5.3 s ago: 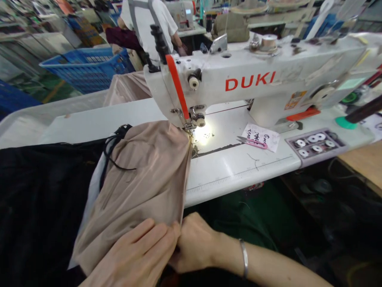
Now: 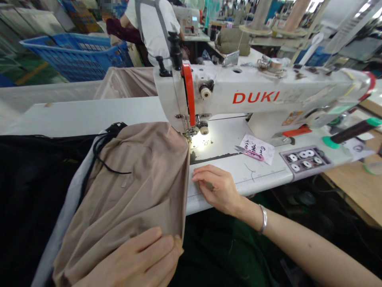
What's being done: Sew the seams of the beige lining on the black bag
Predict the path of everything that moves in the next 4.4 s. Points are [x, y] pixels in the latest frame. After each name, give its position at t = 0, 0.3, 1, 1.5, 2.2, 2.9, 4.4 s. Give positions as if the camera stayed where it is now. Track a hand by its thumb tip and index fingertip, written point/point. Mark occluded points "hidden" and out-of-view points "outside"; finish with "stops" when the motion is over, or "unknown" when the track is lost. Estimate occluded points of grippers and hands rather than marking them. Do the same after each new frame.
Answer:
black bag with beige lining: hidden [126, 193] [129, 184] [128, 170] [136, 167] [140, 160] [133, 171]
right hand: [203, 181]/[192, 183] [195, 203]/[184, 202] [197, 222]/[198, 222] [198, 221]/[192, 219] [197, 210]/[197, 212] [199, 204]/[197, 204] [198, 203]/[196, 205]

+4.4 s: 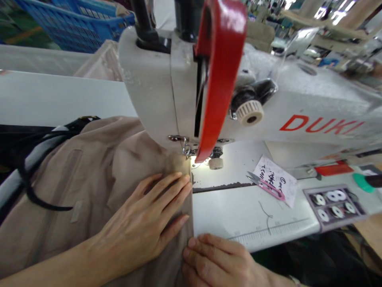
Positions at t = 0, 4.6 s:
black bag with beige lining: [90, 207] [76, 146]
left hand: [185, 212]/[194, 186] [173, 142]/[173, 137]
right hand: [188, 273]/[185, 268] [179, 194]/[178, 191]

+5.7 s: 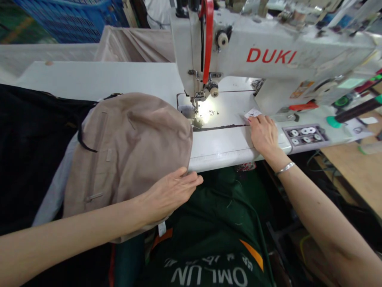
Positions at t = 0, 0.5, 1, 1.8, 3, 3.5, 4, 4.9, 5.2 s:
black bag with beige lining: [119, 155] [125, 156] [126, 155] [125, 183] [124, 165] stops
pink thread snips: [257, 122] [223, 170] [198, 187] [207, 187] [182, 206] [181, 204] [181, 204] [201, 181] [191, 185]
left hand: [187, 192]/[195, 191] [189, 184]/[180, 188] [194, 181]/[183, 186] [169, 137]/[166, 137] [164, 214]/[167, 204] [165, 216]/[169, 206] [167, 215]/[169, 205] [163, 228]/[165, 217] [157, 209]/[156, 203]
right hand: [251, 123]/[249, 122] [218, 171]/[219, 172] [189, 193]/[196, 190] [195, 195]/[200, 191] [179, 212]/[182, 200] [176, 210]/[180, 202] [180, 207]/[181, 206] [192, 180]/[195, 172] [164, 190]/[172, 183]

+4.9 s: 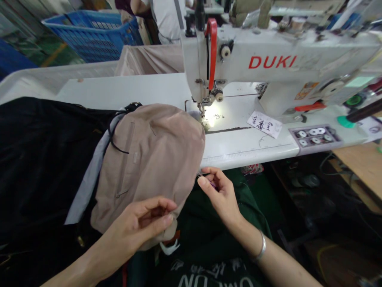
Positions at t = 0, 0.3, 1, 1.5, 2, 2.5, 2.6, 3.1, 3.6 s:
black bag with beige lining: [140, 163] [139, 163] [138, 169] [141, 167] [143, 162] [143, 162] [143, 162] [150, 171] [136, 161]
pink thread snips: [208, 179] [199, 183] [197, 192] [202, 191] [223, 142] [215, 137] [214, 138] [247, 123] [256, 124]
left hand: [173, 224]/[175, 214] [168, 205]/[166, 200] [199, 145]/[199, 149] [203, 142]/[198, 145] [208, 133]/[198, 137] [208, 134]/[200, 138] [208, 135]/[200, 139] [192, 129]/[193, 118] [177, 175]/[185, 165]
right hand: [199, 179]/[202, 172] [174, 188]/[181, 182] [178, 193]/[183, 198] [185, 192]/[188, 196] [216, 148]/[217, 149] [208, 142]/[215, 150] [208, 142]/[216, 151] [244, 126]/[243, 122] [217, 143]/[207, 127]

